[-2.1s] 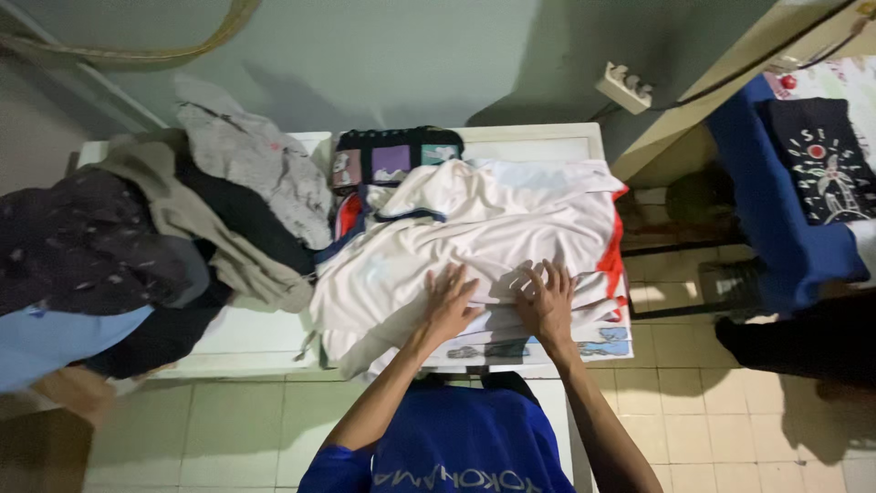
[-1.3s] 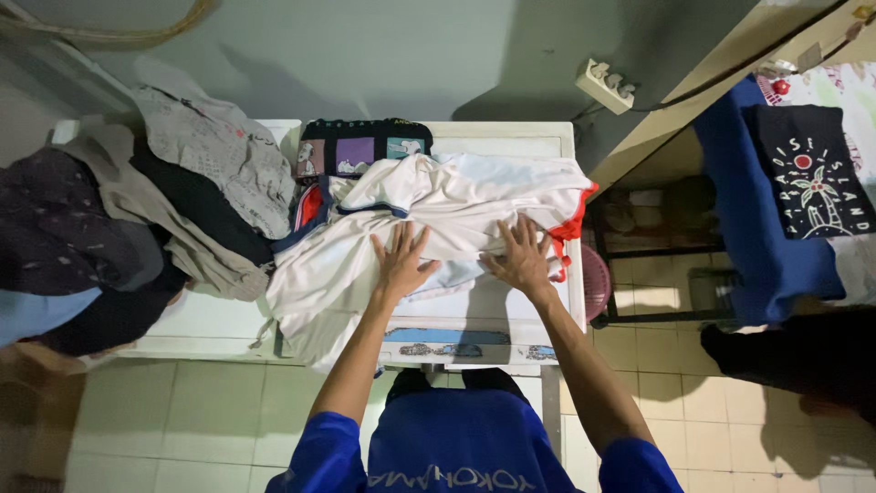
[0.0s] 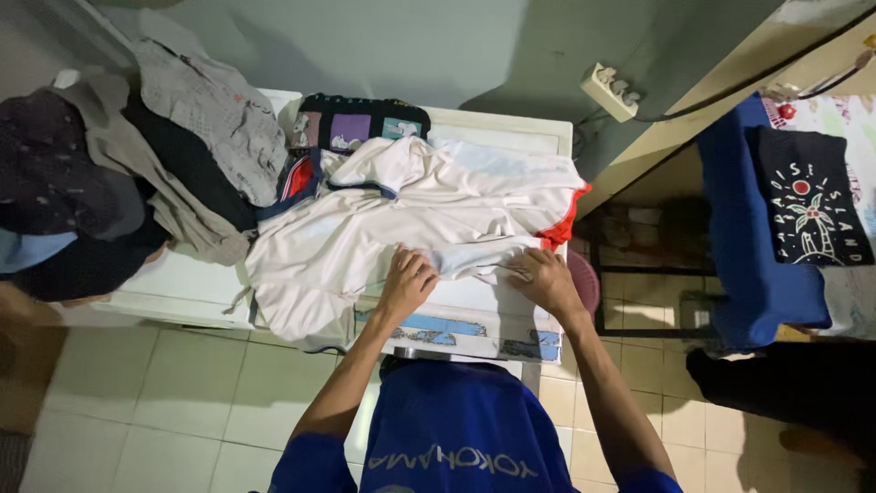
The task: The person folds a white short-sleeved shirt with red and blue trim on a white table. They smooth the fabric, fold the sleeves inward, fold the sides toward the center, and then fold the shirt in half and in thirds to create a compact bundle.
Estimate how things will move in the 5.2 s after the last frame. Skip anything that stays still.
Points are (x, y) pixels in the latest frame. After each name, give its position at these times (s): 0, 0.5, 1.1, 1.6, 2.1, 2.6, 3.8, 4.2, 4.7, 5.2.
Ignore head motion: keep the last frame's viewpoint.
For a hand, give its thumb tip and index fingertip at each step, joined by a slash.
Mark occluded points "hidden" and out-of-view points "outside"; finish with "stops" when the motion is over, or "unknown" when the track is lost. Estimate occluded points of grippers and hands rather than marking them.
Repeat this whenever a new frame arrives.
white shirt with red and blue trim: (413, 227) (417, 229) (419, 231) (409, 239) (413, 239) (422, 237) (428, 240) (430, 240) (431, 235) (430, 224)
left hand: (437, 280)/(432, 276) (438, 290)/(432, 287) (447, 291)/(441, 286) (454, 310)/(454, 266) (452, 278)/(446, 250) (452, 292)/(437, 245) (468, 154)/(481, 144) (453, 130)/(459, 127) (443, 114)/(452, 100) (496, 238)/(493, 192)
right hand: (512, 280)/(514, 262) (534, 297)/(531, 278) (529, 301)/(540, 302) (510, 294)/(521, 230) (516, 255)/(528, 240) (511, 290)/(517, 232) (536, 152)/(535, 147) (544, 138)/(546, 137) (542, 140)/(539, 133) (504, 236)/(525, 189)

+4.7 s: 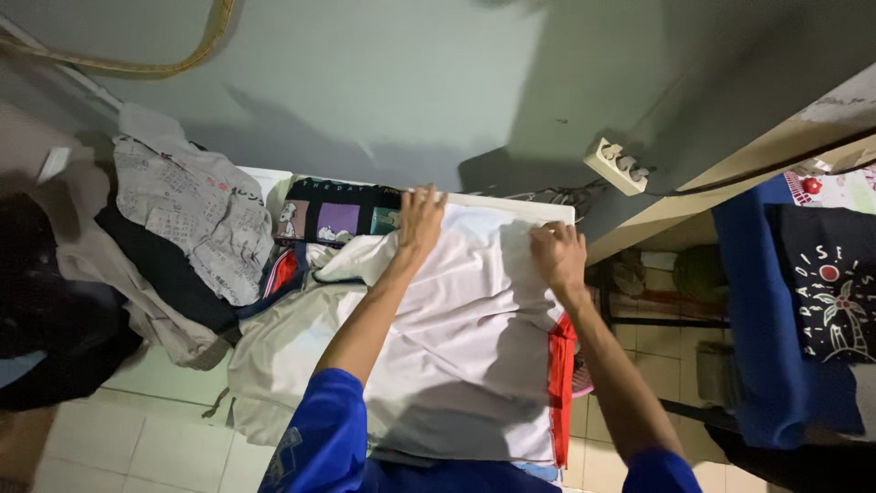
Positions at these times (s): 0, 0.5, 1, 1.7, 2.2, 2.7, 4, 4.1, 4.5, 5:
white shirt with red and blue trim: (418, 342) (415, 336) (418, 345) (409, 344) (395, 347) (392, 337) (387, 326) stops
left hand: (433, 210)/(443, 195) (487, 348)/(484, 298) (479, 372)/(480, 327) (412, 376)/(406, 343) (339, 297)/(332, 273) (339, 260)/(333, 241) (332, 235)/(310, 217) (334, 247)/(316, 236) (315, 250)/(311, 249) (331, 214)/(305, 174)
right hand: (538, 242)/(535, 234) (495, 354)/(517, 305) (494, 367)/(514, 307) (455, 372)/(457, 338) (364, 317)/(363, 281) (371, 235)/(370, 228) (375, 219)/(392, 205) (364, 222)/(378, 194) (366, 217)/(375, 204) (371, 199)/(377, 196)

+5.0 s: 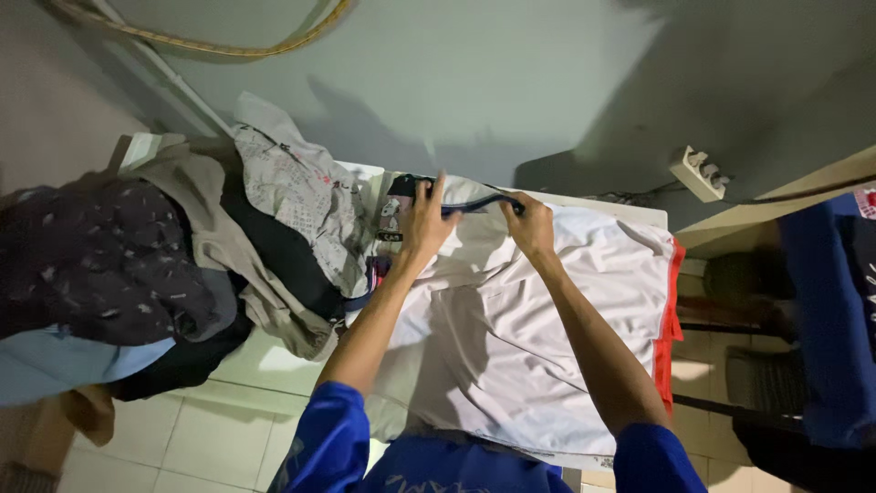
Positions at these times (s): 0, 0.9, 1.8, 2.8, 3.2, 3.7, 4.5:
white shirt with red and blue trim: (512, 326) (519, 330) (506, 358) (509, 359) (501, 357) (503, 355) (506, 370)
left hand: (458, 215)/(439, 174) (450, 199)/(457, 185) (430, 342)/(434, 338) (379, 279)/(395, 263) (420, 310)/(443, 302) (445, 384)/(444, 341) (413, 377)/(417, 358)
right hand: (504, 203)/(506, 200) (535, 209)/(529, 208) (513, 379)/(507, 355) (485, 333)/(506, 286) (482, 339)/(491, 311) (489, 379)/(482, 353) (499, 375)/(501, 367)

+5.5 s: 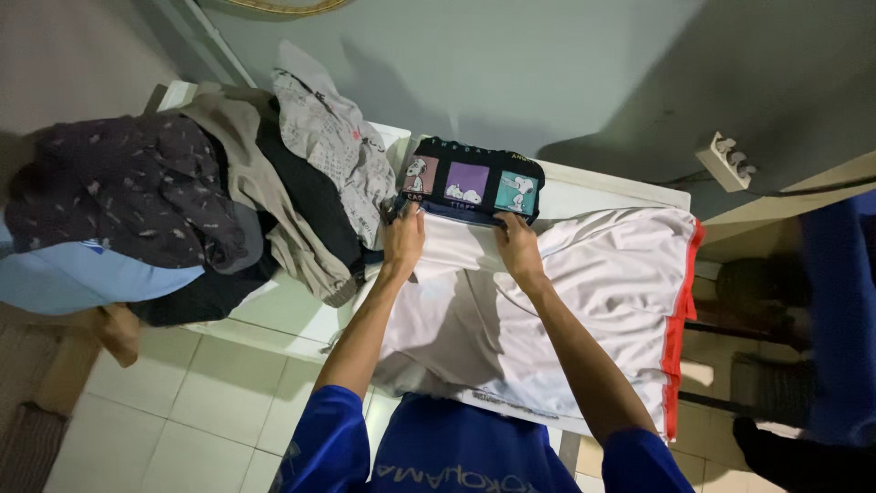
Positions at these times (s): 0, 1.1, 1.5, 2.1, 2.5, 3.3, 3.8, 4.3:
white shirt with red and blue trim: (523, 312) (522, 303) (528, 309) (534, 309) (536, 318) (533, 330) (521, 322) (527, 320)
left hand: (422, 211)/(417, 206) (522, 258)/(529, 245) (518, 250)/(520, 242) (520, 241)/(525, 238) (513, 260)/(515, 249) (502, 292)/(517, 267) (523, 252)/(534, 237) (511, 252)/(513, 237)
right hand: (495, 227)/(498, 214) (639, 232)/(639, 206) (648, 218)/(646, 216) (666, 213)/(664, 206) (722, 238)/(725, 237) (694, 341)/(701, 327) (645, 270)/(652, 259) (665, 266)/(664, 264)

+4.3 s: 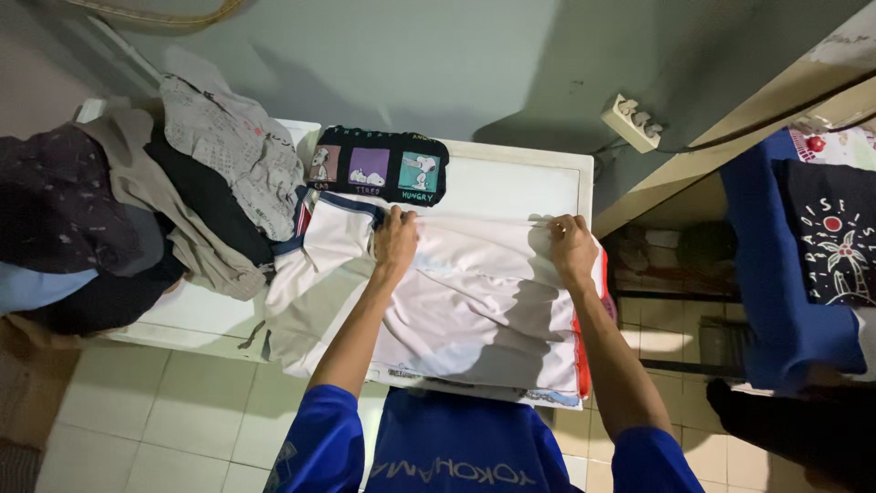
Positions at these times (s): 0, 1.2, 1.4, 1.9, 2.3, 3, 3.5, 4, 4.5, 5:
white shirt with red and blue trim: (431, 294) (435, 296) (434, 295) (428, 291) (426, 296) (413, 295) (409, 303) (407, 299) (405, 297) (407, 290)
left hand: (413, 230)/(413, 215) (458, 232)/(465, 221) (396, 230)/(387, 204) (370, 235)/(345, 213) (352, 245)/(359, 222) (339, 248)/(348, 211) (305, 284)/(302, 275) (311, 325)/(306, 312) (304, 320)/(313, 304) (298, 257)/(299, 252)
right hand: (556, 226)/(556, 224) (511, 243)/(516, 224) (466, 253)/(478, 220) (458, 257)/(481, 223) (454, 250)/(466, 222) (372, 240)/(374, 233) (373, 314)/(371, 287) (378, 328)/(364, 313) (391, 318)/(379, 308) (389, 267)/(388, 262)

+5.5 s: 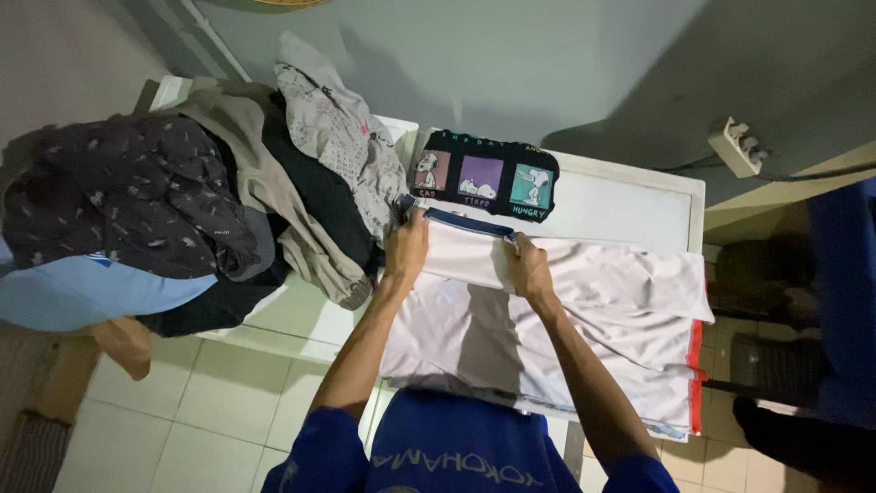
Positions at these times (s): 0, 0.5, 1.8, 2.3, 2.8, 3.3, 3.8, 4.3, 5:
white shirt with red and blue trim: (539, 318) (544, 317) (550, 305) (554, 302) (562, 307) (563, 316) (563, 323) (557, 318) (551, 309)
left hand: (427, 220)/(420, 214) (432, 222)/(443, 195) (547, 286)/(562, 271) (557, 281)/(562, 275) (560, 288)/(564, 283) (567, 333)/(575, 314) (577, 401)/(575, 394) (544, 379)/(546, 377) (514, 347)/(509, 344)
right hand: (509, 244)/(511, 247) (514, 247)/(524, 240) (614, 296)/(636, 270) (685, 306)/(693, 285) (711, 298)/(722, 285) (646, 329)/(655, 303) (593, 411)/(598, 386) (644, 420)/(642, 385) (711, 377)/(713, 366)

